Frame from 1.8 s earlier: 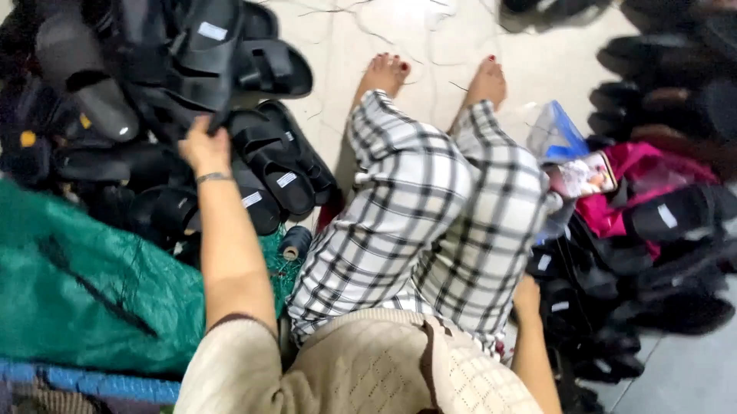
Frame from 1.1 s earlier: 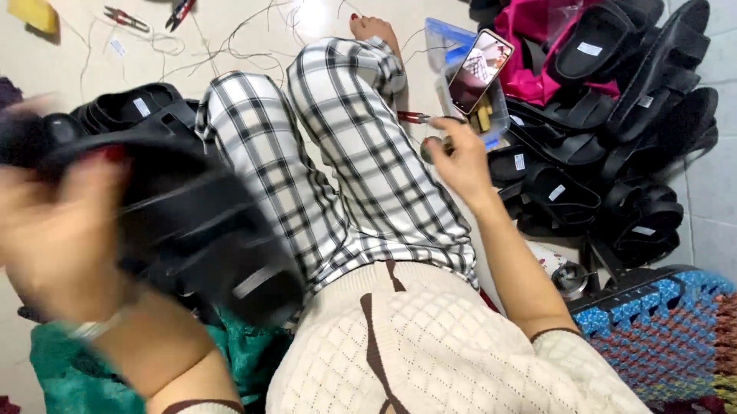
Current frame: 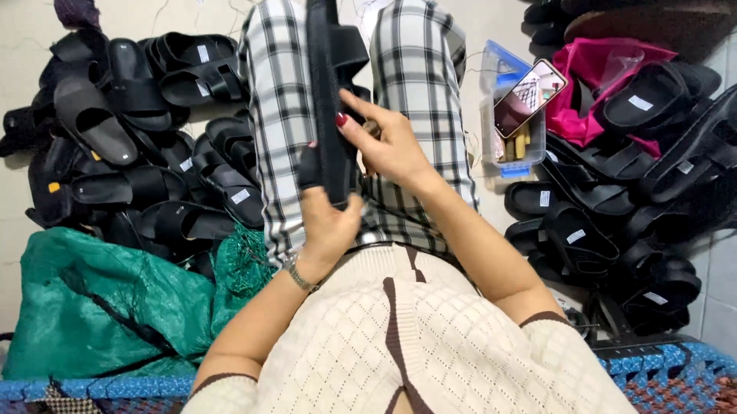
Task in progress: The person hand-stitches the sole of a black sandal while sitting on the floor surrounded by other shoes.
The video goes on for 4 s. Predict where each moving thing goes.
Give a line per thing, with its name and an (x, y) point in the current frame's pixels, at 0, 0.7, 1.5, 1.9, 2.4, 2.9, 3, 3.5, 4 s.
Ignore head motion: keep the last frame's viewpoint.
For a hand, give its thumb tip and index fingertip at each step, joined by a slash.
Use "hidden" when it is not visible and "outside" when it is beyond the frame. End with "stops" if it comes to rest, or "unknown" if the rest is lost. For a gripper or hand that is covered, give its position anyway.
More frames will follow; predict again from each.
black sandal: (330, 98) (367, 73) (362, 73) (363, 78) (367, 81) (368, 80) (367, 80) (364, 81) (368, 67)
wooden-handled awl: (371, 129) (389, 88) (406, 132) (408, 135) (407, 135) (405, 142) (403, 144) (396, 140) (417, 144)
left hand: (351, 193)/(329, 165) (384, 164)/(370, 139) (368, 177)/(348, 101) (371, 177)/(351, 102) (372, 175)/(354, 104) (372, 173)/(354, 108) (370, 171)/(354, 110) (367, 170)/(353, 109) (253, 158)/(234, 156)
right hand: (344, 124)/(341, 97) (352, 92)/(374, 54) (405, 144)/(376, 132) (407, 148)/(377, 136) (409, 146)/(376, 137) (413, 150)/(373, 140) (410, 151)/(371, 141) (395, 146)/(365, 142) (422, 127)/(410, 120)

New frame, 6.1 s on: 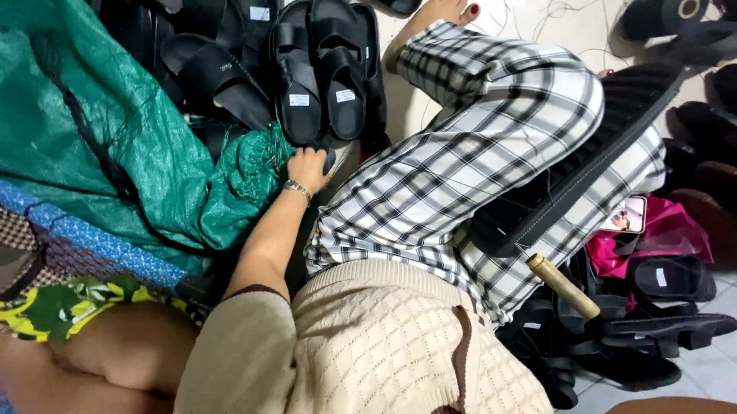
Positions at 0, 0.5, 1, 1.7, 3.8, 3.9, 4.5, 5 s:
black sandal: (582, 159) (582, 159) (582, 159) (582, 159) (559, 165) (562, 168) (588, 188) (588, 188)
wooden-handled awl: (561, 285) (561, 285) (561, 285) (561, 285) hidden hidden outside outside
length of dark thread: (507, 190) (581, 301) (522, 276) (502, 328) hidden hidden (597, 323) (586, 340)
spool of dark thread: (325, 160) (332, 172) (346, 194) hidden hidden hidden hidden hidden
left hand: (329, 171)/(318, 159) (473, 337)/(521, 285) (121, 80)/(106, 122) (469, 368)/(466, 355) (516, 258)/(479, 229) (509, 256)/(482, 231) (474, 227)/(492, 214) (466, 188)/(484, 176)

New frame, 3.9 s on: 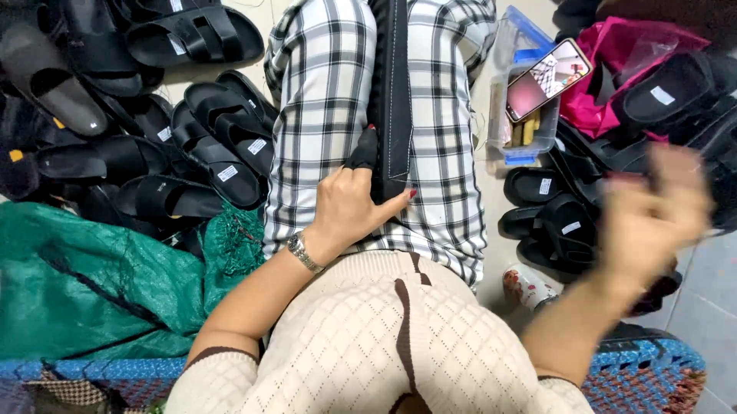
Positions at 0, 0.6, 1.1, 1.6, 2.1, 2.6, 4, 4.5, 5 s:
black sandal: (391, 90) (410, 92) (410, 92) (410, 92) (410, 92) (416, 109) (417, 105) (412, 108) (408, 104)
wooden-handled awl: hidden outside outside (697, 253) (587, 231) (457, 205) (474, 193) (457, 183) (455, 183)
length of dark thread: hidden (544, 196) (564, 217) (520, 200) (404, 209) (414, 212) (425, 216) hidden hidden
left hand: (405, 191)/(369, 185) (350, 188)/(353, 169) (324, 161)/(324, 144) (312, 156)/(299, 119) (371, 187)/(347, 203) (404, 213)/(394, 161) (403, 221)/(401, 133) (399, 216)/(399, 137) (414, 199)/(396, 138)
right hand: (638, 177)/(696, 152) (704, 215)/(707, 209) outside (706, 239)/outside (432, 216)/(427, 216) (442, 210)/(440, 175) (471, 207)/(448, 175) (455, 197)/(423, 175) (455, 198)/(423, 172)

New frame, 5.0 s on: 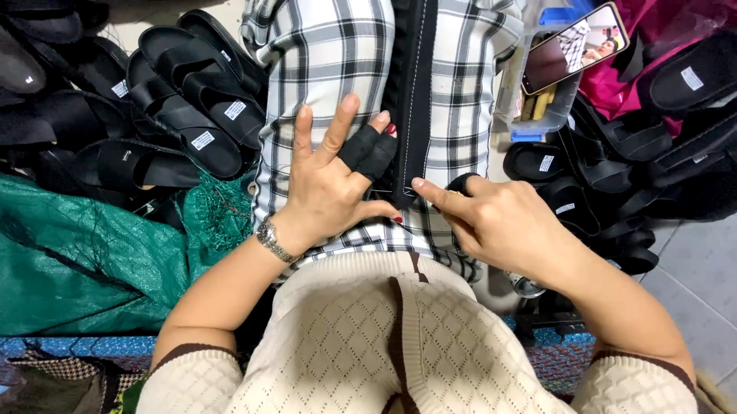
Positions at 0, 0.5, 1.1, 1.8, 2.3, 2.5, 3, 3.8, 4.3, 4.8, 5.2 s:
wooden-handled awl: (458, 197) (455, 195) (467, 212) (450, 204) (450, 211) (493, 241) (472, 219) hidden hidden (463, 223) (451, 216)
length of dark thread: hidden hidden (388, 225) (389, 212) (391, 203) (407, 215) (413, 209) (397, 229) (393, 233) (396, 206) (389, 210)
left hand: (409, 212)/(393, 135) (407, 209)/(393, 136) (384, 219)/(366, 184) (390, 229)/(390, 209) (407, 225)/(378, 208) (394, 219)/(368, 190) (414, 224)/(388, 163) (219, 169)/(190, 180) (350, 253)/(346, 244) (382, 223)/(349, 238) (367, 241)/(344, 259)
right hand: (456, 213)/(423, 181) (442, 210)/(416, 186) (439, 219)/(434, 196) (428, 205)/(420, 190) (433, 214)/(409, 196) (504, 264)/(450, 212) (437, 220)/(441, 220) outside (421, 231)/(417, 228) (422, 207)/(420, 204) (418, 197)/(413, 202)

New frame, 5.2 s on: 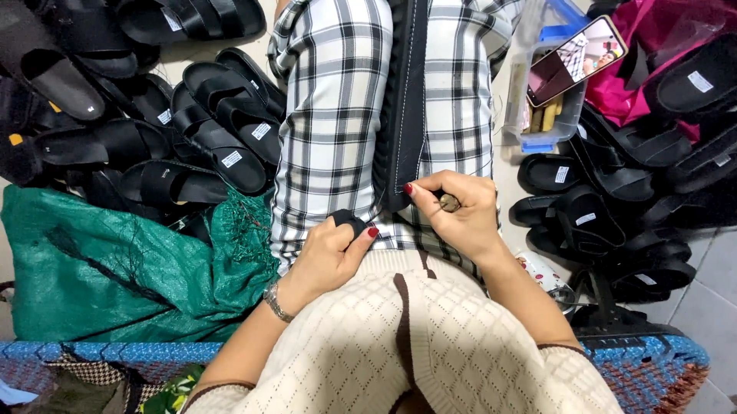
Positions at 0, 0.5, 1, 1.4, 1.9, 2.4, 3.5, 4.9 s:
wooden-handled awl: (447, 202) (447, 200) (451, 191) (452, 183) (449, 181) (442, 179) (494, 212) hidden
length of dark thread: (389, 201) (392, 213) (402, 225) (402, 225) (402, 225) (402, 225) (415, 196) (391, 219)
left hand: (370, 234)/(350, 253) (344, 245)/(321, 264) (379, 222)/(368, 140) (386, 220)/(392, 122) (404, 205)/(384, 147) (401, 207)/(393, 141) (404, 210)/(384, 197) (249, 179)/(235, 160)
right hand: (415, 186)/(410, 190) (426, 186)/(421, 189) (447, 203)/(417, 175) (450, 198)/(415, 173) (447, 198)/(415, 170) (428, 192)/(410, 172) (483, 225)/(443, 191) unknown

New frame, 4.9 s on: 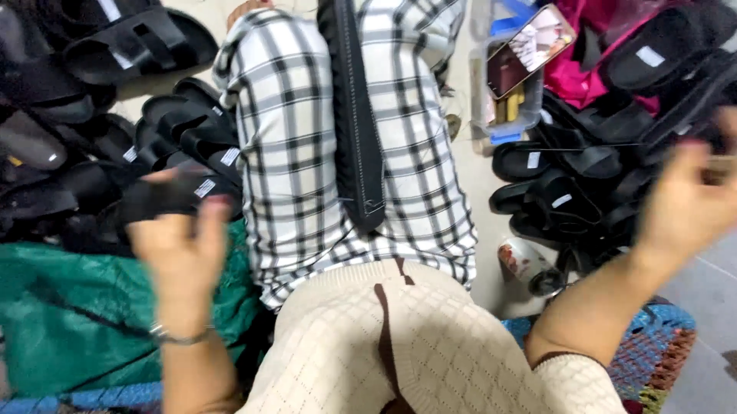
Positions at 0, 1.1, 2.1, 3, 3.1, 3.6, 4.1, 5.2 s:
black sandal: (354, 115) (354, 115) (366, 104) (364, 110) stops
wooden-handled awl: hidden hidden (418, 180) (411, 184) (411, 187) (408, 190) (419, 192) (436, 187)
length of dark thread: (368, 224) (372, 224) (389, 230) (359, 198) (360, 192) (350, 194) (362, 230) (391, 263)
left hand: (220, 204)/(203, 188) (220, 207)/(215, 219) (383, 216)/(359, 148) (338, 215)/(348, 199) (349, 208)/(354, 193) (339, 204)/(344, 191) (347, 291)/(326, 198) (392, 322)/(380, 322)

